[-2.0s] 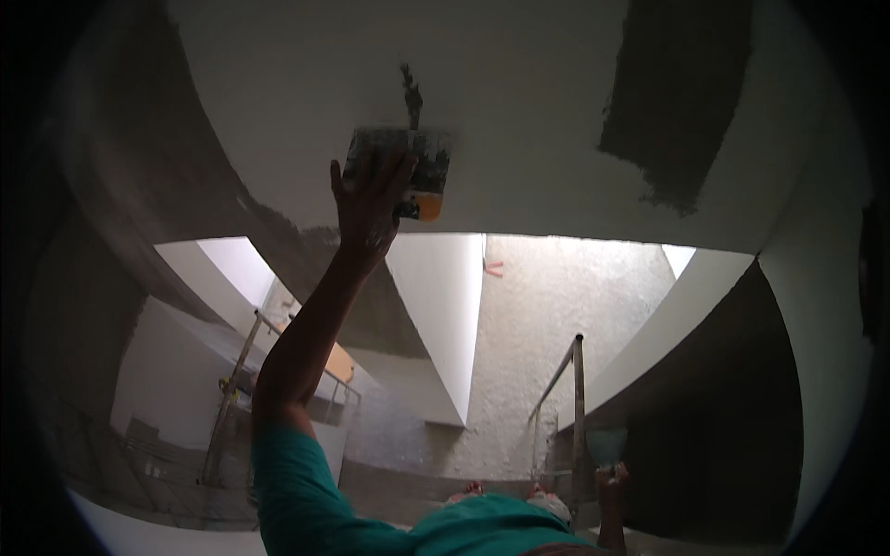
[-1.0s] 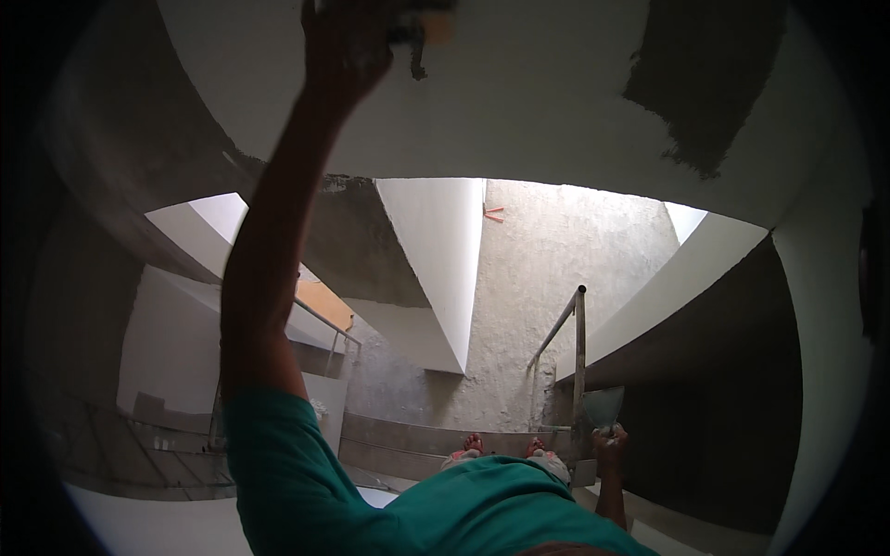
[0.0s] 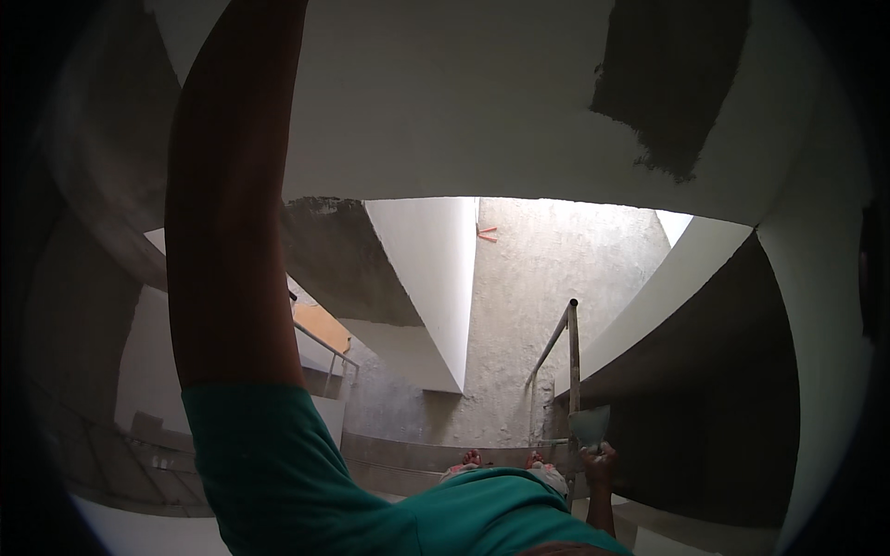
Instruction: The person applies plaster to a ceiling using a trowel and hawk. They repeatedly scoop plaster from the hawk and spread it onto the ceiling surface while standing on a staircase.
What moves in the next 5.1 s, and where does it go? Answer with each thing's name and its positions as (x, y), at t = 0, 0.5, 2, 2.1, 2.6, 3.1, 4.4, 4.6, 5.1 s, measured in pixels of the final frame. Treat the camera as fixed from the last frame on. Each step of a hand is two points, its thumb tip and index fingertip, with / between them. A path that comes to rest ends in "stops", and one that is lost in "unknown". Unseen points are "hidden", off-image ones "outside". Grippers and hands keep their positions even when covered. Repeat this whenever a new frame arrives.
wide steel scraper with orange grip: (400, 108) (417, 130) (415, 203) (411, 216) hidden hidden hidden (418, 191) (394, 210)
narrow triangular putty knife: (591, 430) (597, 424) (612, 423) (611, 424) (599, 419) (604, 425) (603, 443) (598, 437) (599, 431)
left hand: outside (406, 154)/(434, 112) (406, 224)/(420, 190) (407, 233)/(420, 204) outside outside unknown
right hand: (583, 451)/(591, 452) (590, 447)/(600, 446) (602, 449)/(615, 443) (603, 449)/(615, 446) (589, 445)/(603, 437) (595, 450)/(606, 447) (598, 463)/(604, 463) (595, 455)/(602, 454) (598, 450)/(604, 449)

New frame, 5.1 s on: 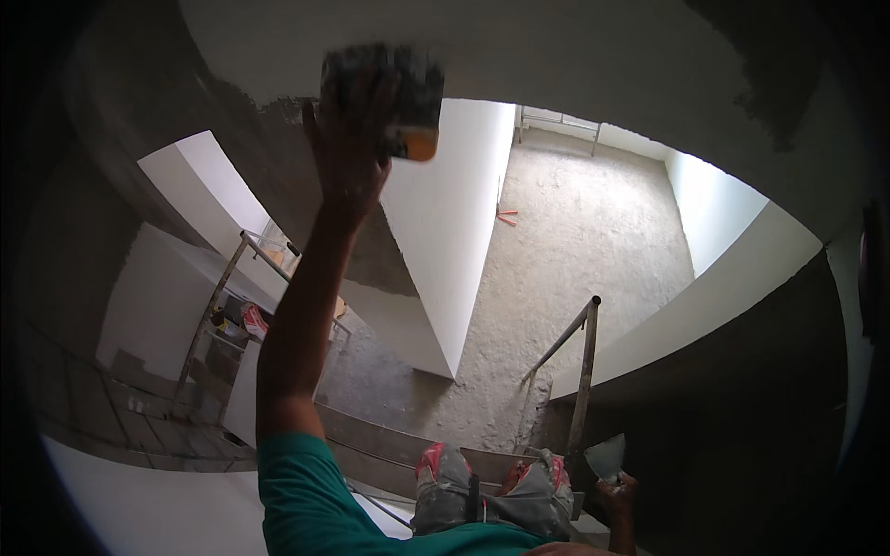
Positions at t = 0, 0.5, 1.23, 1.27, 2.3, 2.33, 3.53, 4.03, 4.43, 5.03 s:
wide steel scraper with orange grip: (382, 100) (410, 186) (452, 313) (452, 323) outside hidden (374, 150) (392, 141) (407, 135) (429, 126)
narrow triangular putty knife: (608, 460) (612, 457) (594, 411) (590, 406) (563, 415) (558, 420) (622, 459) (609, 451) (616, 460) (618, 468)
left hand: (382, 125)/(400, 67) outside (462, 349)/(441, 316) (461, 359)/(439, 323) unknown
right hand: (601, 483)/(608, 483) (604, 480)/(613, 482) (589, 448)/(598, 430) (586, 446)/(596, 430) (556, 455)/(573, 453) (550, 462)/(566, 461) (611, 488)/(621, 485) (595, 480)/(601, 482) (605, 492)/(611, 492) (603, 500)/(618, 494)

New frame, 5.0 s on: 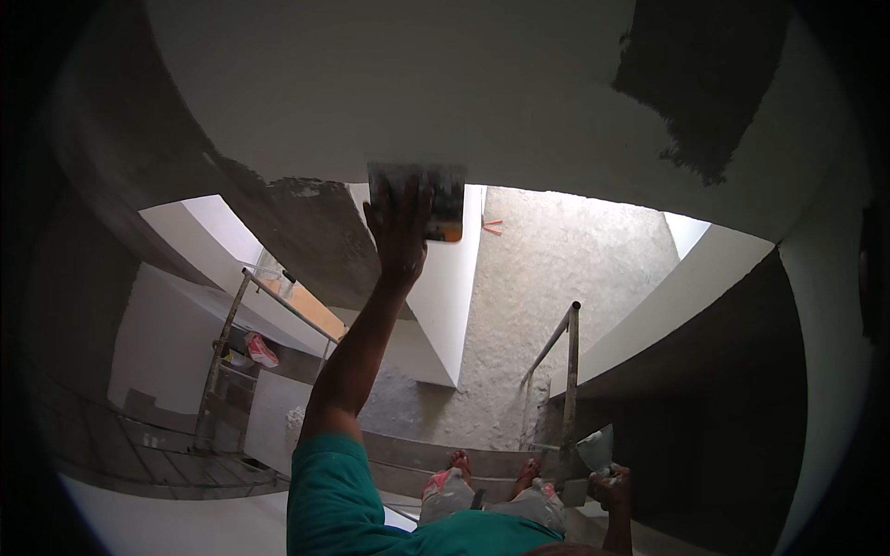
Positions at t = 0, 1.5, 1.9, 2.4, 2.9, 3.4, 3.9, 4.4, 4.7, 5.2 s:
wide steel scraper with orange grip: (417, 202) (459, 209) outside (406, 134) (430, 215) (445, 219) (460, 224) (476, 230) (485, 342) (511, 415)
narrow triangular putty knife: (598, 452) (616, 447) (609, 438) (608, 446) (613, 454) (608, 447) (613, 450) (620, 452) (603, 427) (569, 403)
left hand: (413, 223)/(426, 188) (454, 235)/(469, 197) (337, 5)/outside outside (430, 239)/(439, 202) unknown
right hand: (588, 479)/(601, 473) (611, 472)/(619, 474) (606, 463)/(615, 465) (605, 470)/(614, 473) (610, 478)/(615, 477) (604, 471)/(609, 471) (608, 476)/(619, 473) (617, 476)/(625, 473) (598, 461)/(609, 447) (572, 436)/(581, 425)

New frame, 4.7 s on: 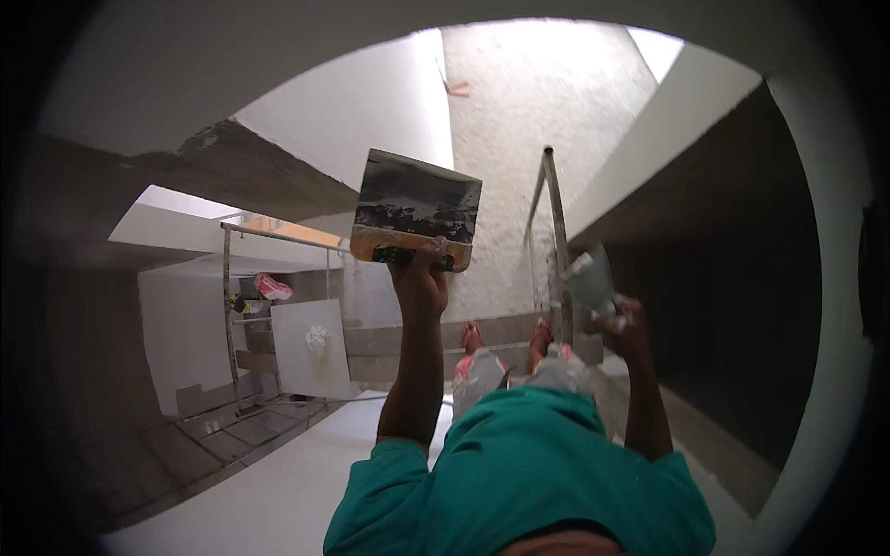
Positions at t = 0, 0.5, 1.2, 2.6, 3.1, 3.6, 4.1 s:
wide steel scraper with orange grip: (417, 211) (474, 284) (604, 356) (635, 417) (637, 396) (641, 393) (634, 397)
narrow triangular putty knife: (592, 282) (536, 261) (636, 329) (671, 405) (673, 388) (678, 383) (671, 386)
left hand: (435, 242)/(410, 218) (466, 316)/(474, 291) (595, 368)/(600, 353) (574, 262)/(570, 236) (572, 269)/(573, 243) (573, 249)/(570, 242) (554, 225)/(552, 196)
right hand: (593, 322)/(602, 305) (546, 299)/(556, 286) (625, 338)/(639, 326) (660, 402)/(668, 394) (662, 374)/(663, 379) (665, 376)/(669, 371) (656, 380)/(661, 375)

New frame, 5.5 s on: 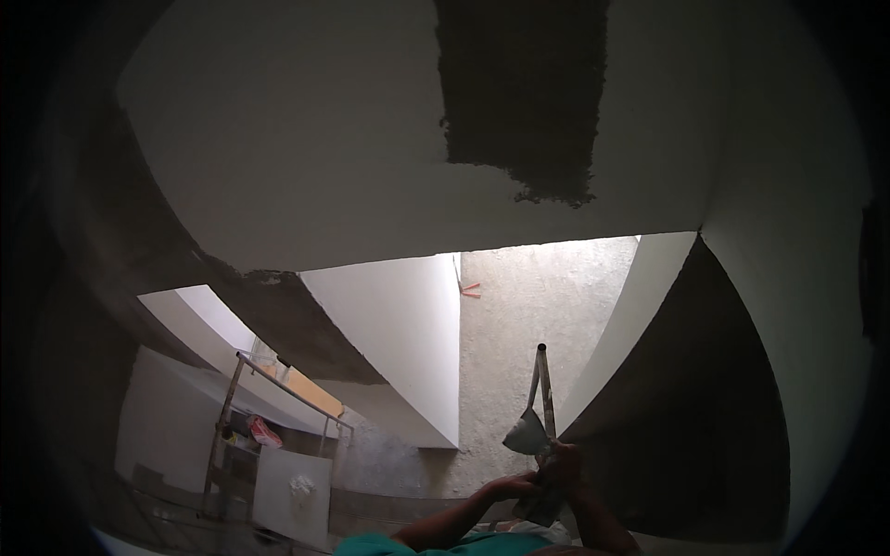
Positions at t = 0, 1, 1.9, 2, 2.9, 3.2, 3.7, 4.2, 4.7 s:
wide steel scraper with orange grip: (542, 499) (398, 392) hidden hidden (436, 245) (440, 254) (445, 268) (450, 279) outside
narrow triangular putty knife: (528, 436) (555, 438) (596, 428) (596, 429) (604, 427) (604, 422) (603, 422) (611, 424) (580, 426)
left hand: (539, 493)/(547, 488) (401, 401)/(395, 393) outside outside (426, 261)/(445, 225) outside (370, 27)/outside (447, 299)/(458, 266) outside
right hand: (536, 457)/(545, 440) (557, 461)/(562, 454) (596, 451)/(607, 442) (596, 453)/(609, 442) (605, 451)/(619, 437) (602, 448)/(615, 433) (607, 448)/(623, 434) (614, 446)/(622, 438) (587, 443)/(591, 435)

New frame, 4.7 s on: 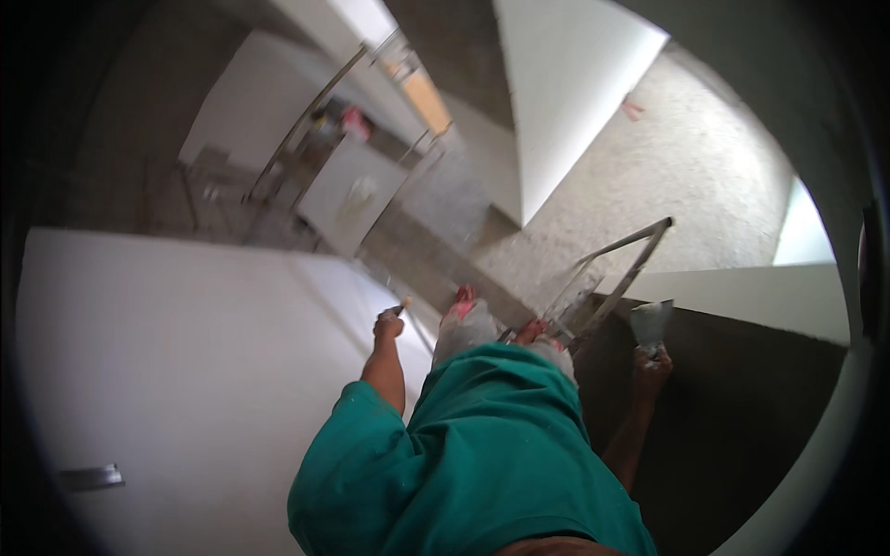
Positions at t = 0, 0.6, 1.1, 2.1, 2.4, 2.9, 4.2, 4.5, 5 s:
wide steel scraper with orange grip: (395, 310) (327, 264) (333, 264) (368, 202) (371, 198) (348, 223) (356, 221) (373, 226) (370, 227)
narrow triangular putty knife: (649, 327) (517, 263) (452, 218) (457, 199) (459, 198) (450, 196) (447, 201) (443, 199) (449, 203)
left hand: (396, 321)/(398, 309) (324, 272)/(328, 271) (330, 276)/(333, 262) (369, 207)/(368, 203) (371, 203)/(371, 202) (348, 229)/(347, 225) (354, 228)/(355, 224) (377, 231)/(372, 222) (363, 234)/(363, 232)
right hand: (640, 348)/(648, 344) (513, 289)/(519, 275) (450, 238)/(455, 223) (453, 214)/(459, 204) (455, 212)/(461, 202) (447, 208)/(450, 202) (446, 212)/(449, 205) (441, 209)/(444, 201) (448, 214)/(453, 206)

